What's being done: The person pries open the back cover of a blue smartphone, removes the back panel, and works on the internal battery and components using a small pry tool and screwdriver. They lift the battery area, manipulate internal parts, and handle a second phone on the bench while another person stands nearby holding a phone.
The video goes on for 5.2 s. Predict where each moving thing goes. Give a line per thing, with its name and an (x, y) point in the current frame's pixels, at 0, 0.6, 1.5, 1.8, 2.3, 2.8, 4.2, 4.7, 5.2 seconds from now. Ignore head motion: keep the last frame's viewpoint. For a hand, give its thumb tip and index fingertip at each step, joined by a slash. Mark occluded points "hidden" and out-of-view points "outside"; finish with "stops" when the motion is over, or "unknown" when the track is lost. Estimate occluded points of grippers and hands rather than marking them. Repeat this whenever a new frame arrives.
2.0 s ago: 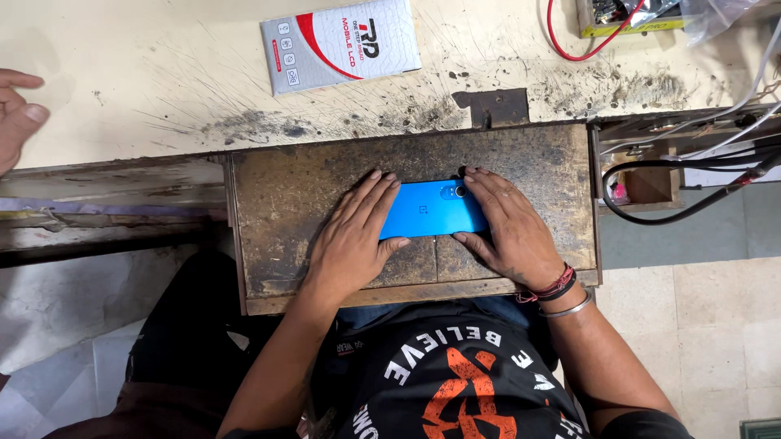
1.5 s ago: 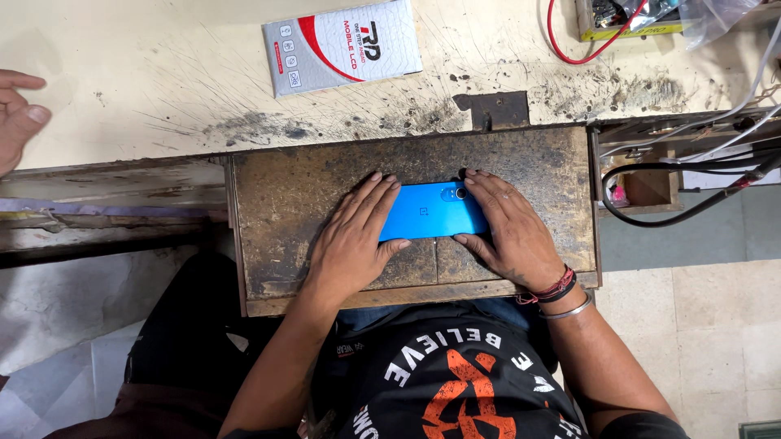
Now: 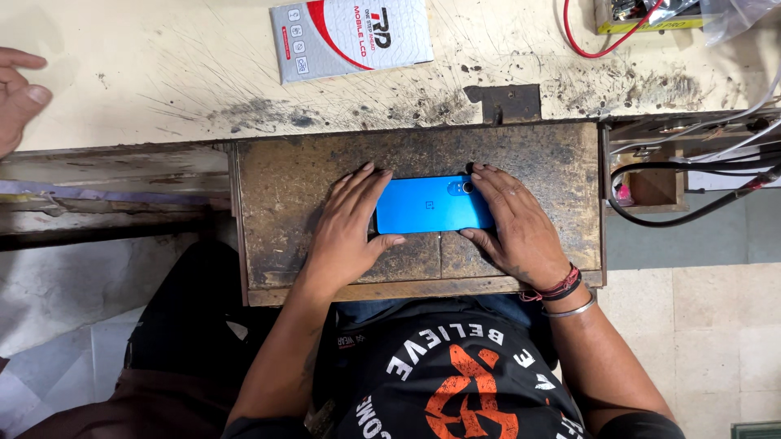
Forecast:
blue smartphone body: (434, 204) (432, 209) (444, 187) (448, 201) (451, 204) (447, 201) (450, 210) stops
phone back cover, blue outside and grey inside: (434, 204) (432, 209) (446, 191) (448, 205) (451, 208) (447, 204) (449, 213) stops
left hand: (404, 242)/(387, 172) (406, 245)/(384, 170) (405, 177)/(480, 144) (406, 178)/(478, 177) (414, 179)/(474, 179) (412, 179)/(478, 156) (419, 177)/(478, 163) (425, 170)/(485, 165) (425, 163)/(485, 164)
right hand: (461, 234)/(474, 175) (461, 240)/(474, 175) (485, 187)/(512, 156) (478, 173)/(494, 158) (483, 171)/(495, 163) (466, 182)/(487, 153) (465, 195)/(496, 156) (470, 190)/(503, 161) (469, 188)/(503, 163)

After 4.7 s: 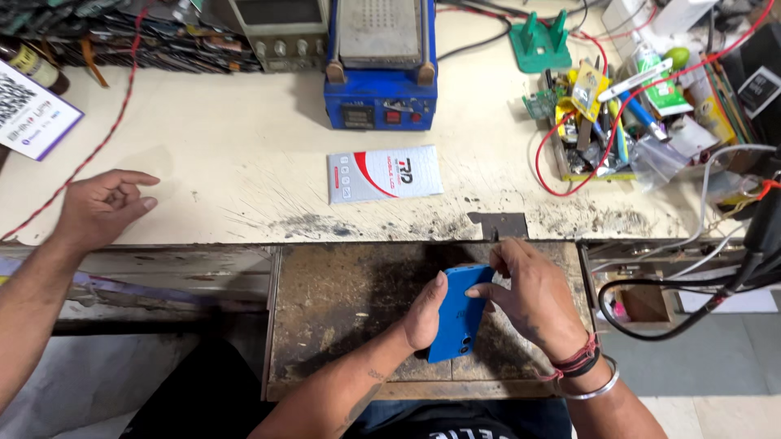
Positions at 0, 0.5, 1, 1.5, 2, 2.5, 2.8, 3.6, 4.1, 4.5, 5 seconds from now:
blue smartphone body: (460, 311) (458, 311) (456, 301) (457, 306) (460, 308) (461, 311) (462, 312) (463, 307) (457, 300) (455, 298) (450, 296)
phone back cover, blue outside and grey inside: (460, 313) (458, 312) (456, 301) (457, 307) (461, 308) (460, 310) (460, 312) (456, 321) (457, 335) (457, 349) (457, 372)
left hand: (438, 274)/(487, 273) (438, 269)/(487, 272) (428, 265)/(472, 266) (432, 270)/(477, 276) (436, 275)/(484, 290) (439, 278)/(482, 296) (440, 282)/(480, 297) (434, 263)/(489, 278) (428, 252)/(488, 262) (425, 249)/(487, 258) (424, 248)/(481, 253)
right hand: (476, 292)/(502, 269) (475, 291)/(502, 271) (461, 289)/(480, 245) (466, 283)/(493, 269) (473, 281)/(497, 284) (478, 285)/(500, 290) (479, 290)/(503, 299) (486, 337)/(505, 344) (498, 373)/(515, 378) (493, 388)/(518, 396) (495, 428)/(523, 428)

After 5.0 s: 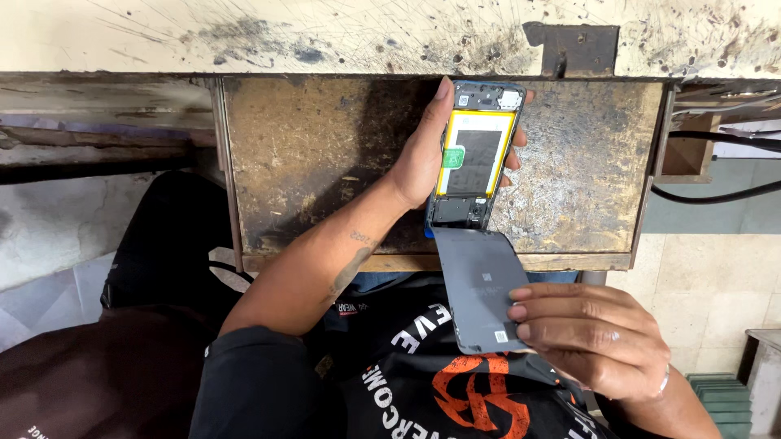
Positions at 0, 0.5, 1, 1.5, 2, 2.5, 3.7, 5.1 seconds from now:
blue smartphone body: (472, 160) (465, 151) (417, 122) (299, 91) (265, 84) (334, 117) (430, 146) (455, 186)
phone back cover, blue outside and grey inside: (483, 288) (482, 306) (478, 307) (496, 312) (622, 192) outside outside outside
left hand: (442, 87)/(527, 95) (414, 79)/(511, 81) (324, 69)/(444, 26) (172, 124)/outside (133, 123)/outside (215, 73)/(357, 22) (359, 102)/(456, 70) (436, 113)/(505, 146)
right hand: (517, 339)/(555, 346) (518, 376)/(548, 383) (529, 400)/(546, 396) (549, 398)/(572, 395) unknown

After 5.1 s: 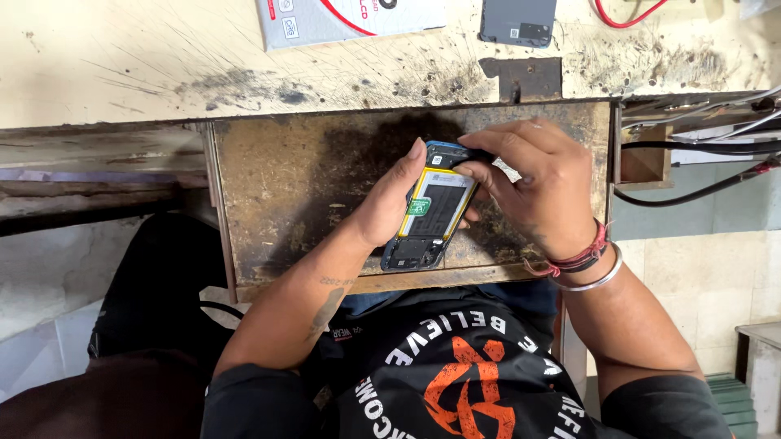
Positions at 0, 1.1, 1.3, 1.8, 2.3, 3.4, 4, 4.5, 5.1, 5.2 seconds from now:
blue smartphone body: (434, 205) (434, 207) (435, 208) (434, 211) (433, 207) (467, 166) (467, 175) stops
left hand: (411, 141)/(476, 166) (423, 138)/(477, 177) (426, 138)/(478, 176) (429, 141)/(478, 182) (427, 138)/(472, 183) (454, 175)/(455, 168) (461, 181)/(457, 180) (457, 176)/(455, 172) stops
right hand: (464, 168)/(472, 139) (490, 145)/(495, 146) (484, 161)/(486, 148) (489, 174)/(483, 147) (530, 162)/(523, 176) (524, 183)/(544, 153) (517, 164)/(522, 163) (579, 168)/(565, 178) (509, 175)/(518, 163) (511, 170)/(518, 163)

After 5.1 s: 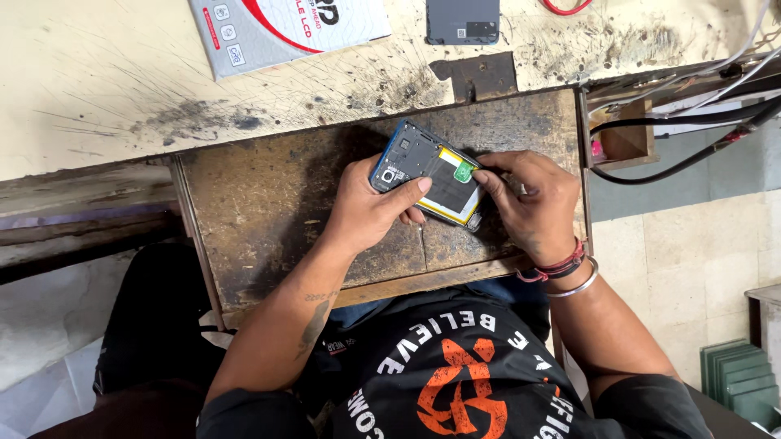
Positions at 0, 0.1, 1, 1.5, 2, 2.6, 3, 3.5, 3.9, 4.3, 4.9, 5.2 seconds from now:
blue smartphone body: (437, 176) (438, 177) (433, 173) (435, 172) (438, 184) (440, 191) (439, 191) (441, 188) (443, 184) (435, 179) (424, 195) (411, 207)
left hand: (426, 181)/(426, 176) (426, 181)/(426, 176) (422, 179)/(422, 174) (420, 178)/(419, 173) (433, 189)/(429, 186) (438, 194)/(431, 194) (439, 194)/(433, 195) (436, 187)/(430, 188) (433, 186)/(430, 183) (427, 182)/(425, 177) (406, 219)/(388, 136) (390, 247)/(375, 170)
right hand: (477, 173)/(485, 161) (479, 168)/(484, 160) (523, 163)/(521, 170) (537, 164)/(542, 164) (451, 161)/(459, 141) (440, 139)/(438, 130) (445, 136)/(448, 134) (468, 137)/(472, 142) (531, 154)/(519, 162) (509, 162)/(519, 154) (459, 234)/(459, 164) (449, 241)/(436, 174)

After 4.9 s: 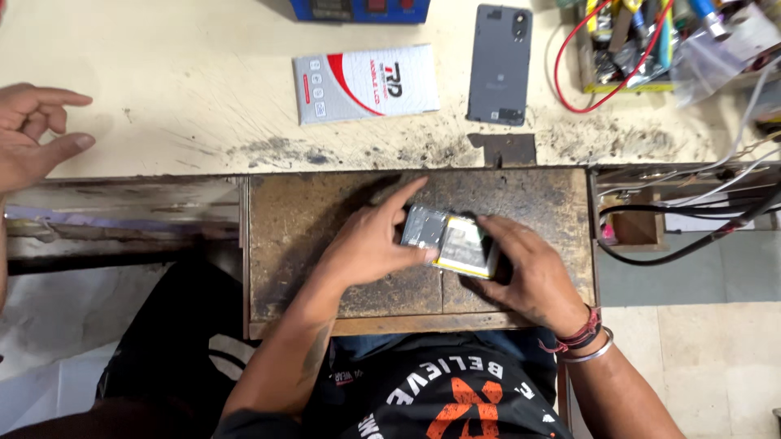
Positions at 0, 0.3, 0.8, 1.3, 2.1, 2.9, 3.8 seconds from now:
blue smartphone body: (449, 240) (436, 250) stops
left hand: (431, 258)/(424, 187) (412, 283)/(408, 214) (409, 287)/(407, 216) (410, 280)/(407, 214) (404, 272)/(405, 217) stops
right hand: (476, 280)/(482, 217) (466, 285)/(462, 224) (500, 252)/(498, 220) (595, 17)/outside (633, 25)/(669, 16) outside (663, 12)/outside

